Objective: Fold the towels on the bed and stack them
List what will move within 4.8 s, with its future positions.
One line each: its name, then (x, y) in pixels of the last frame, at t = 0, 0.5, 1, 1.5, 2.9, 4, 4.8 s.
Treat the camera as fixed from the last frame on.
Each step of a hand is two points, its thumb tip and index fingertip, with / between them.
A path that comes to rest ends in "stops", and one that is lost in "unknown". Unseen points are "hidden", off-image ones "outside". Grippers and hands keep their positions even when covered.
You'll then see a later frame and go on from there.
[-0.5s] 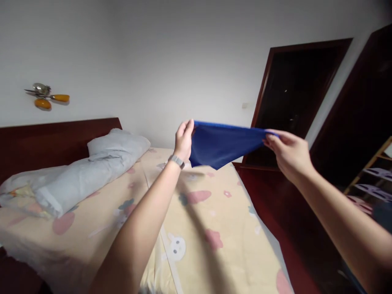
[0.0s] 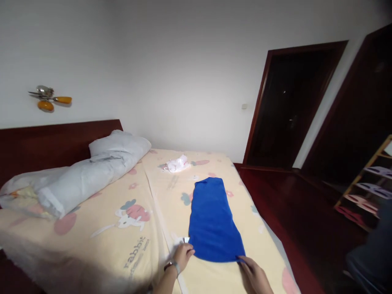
blue towel: (213, 222) (216, 241) (216, 233) (215, 231) (215, 238) (216, 235) (215, 232)
right hand: (243, 260)/(238, 257) outside (251, 283)/(249, 276) (253, 279)/(248, 275) (253, 288)/(259, 290) (255, 287)/(250, 279) (251, 272)/(249, 271)

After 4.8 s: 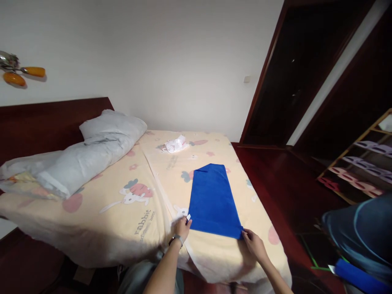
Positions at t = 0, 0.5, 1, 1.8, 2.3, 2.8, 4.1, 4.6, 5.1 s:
left hand: (190, 220)/(189, 223) (189, 230)/(187, 232) (189, 226)/(188, 226) (190, 242)/(196, 232) (188, 235)/(194, 227) (191, 216)/(192, 218) (187, 230)/(194, 221) (190, 213)/(190, 214) (189, 218)/(187, 219)
right hand: (243, 231)/(241, 230) (242, 238)/(243, 242) unknown

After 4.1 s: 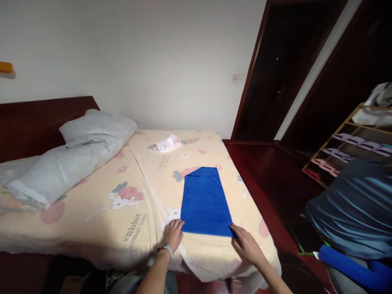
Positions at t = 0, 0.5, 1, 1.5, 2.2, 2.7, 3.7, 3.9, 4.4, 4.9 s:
blue towel: (205, 203) (205, 196) (205, 203) (206, 203) (207, 212) (206, 204) (207, 213) (206, 208) (206, 204) (207, 211)
left hand: (179, 232)/(186, 222) (182, 214)/(183, 215) (181, 219)/(179, 221) (185, 213)/(182, 215) (181, 242)/(188, 231) (180, 217)/(180, 217) (181, 243)/(188, 226) (182, 226)/(184, 219) (184, 212)/(183, 219) (183, 220)/(179, 218)
right hand: (235, 239)/(229, 226) (231, 220)/(229, 219) (232, 222)/(233, 225) (230, 216)/(232, 225) (238, 246)/(232, 231) (233, 218)/(231, 220) (237, 243)/(233, 229) (235, 228)/(232, 224) (230, 214)/(231, 217) unknown

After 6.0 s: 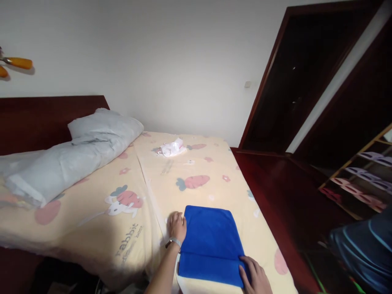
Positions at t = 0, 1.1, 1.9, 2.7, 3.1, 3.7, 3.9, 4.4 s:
blue towel: (211, 243) (211, 232) (210, 238) (210, 227) (210, 228) (211, 239) (212, 231) (210, 226)
left hand: (182, 217)/(183, 213) (184, 237)/(182, 236) (182, 244)/(177, 240) (183, 224)/(182, 225) (189, 223)/(186, 227) (181, 245)/(186, 231) (186, 221)/(187, 224) (188, 215)/(187, 221)
right hand: (242, 269)/(239, 257) (243, 250)/(241, 244) (242, 253)/(248, 260) (237, 232)/(237, 232) (234, 229)/(236, 230) (239, 255)/(235, 241) (237, 236)/(236, 232) (230, 226)/(236, 237)

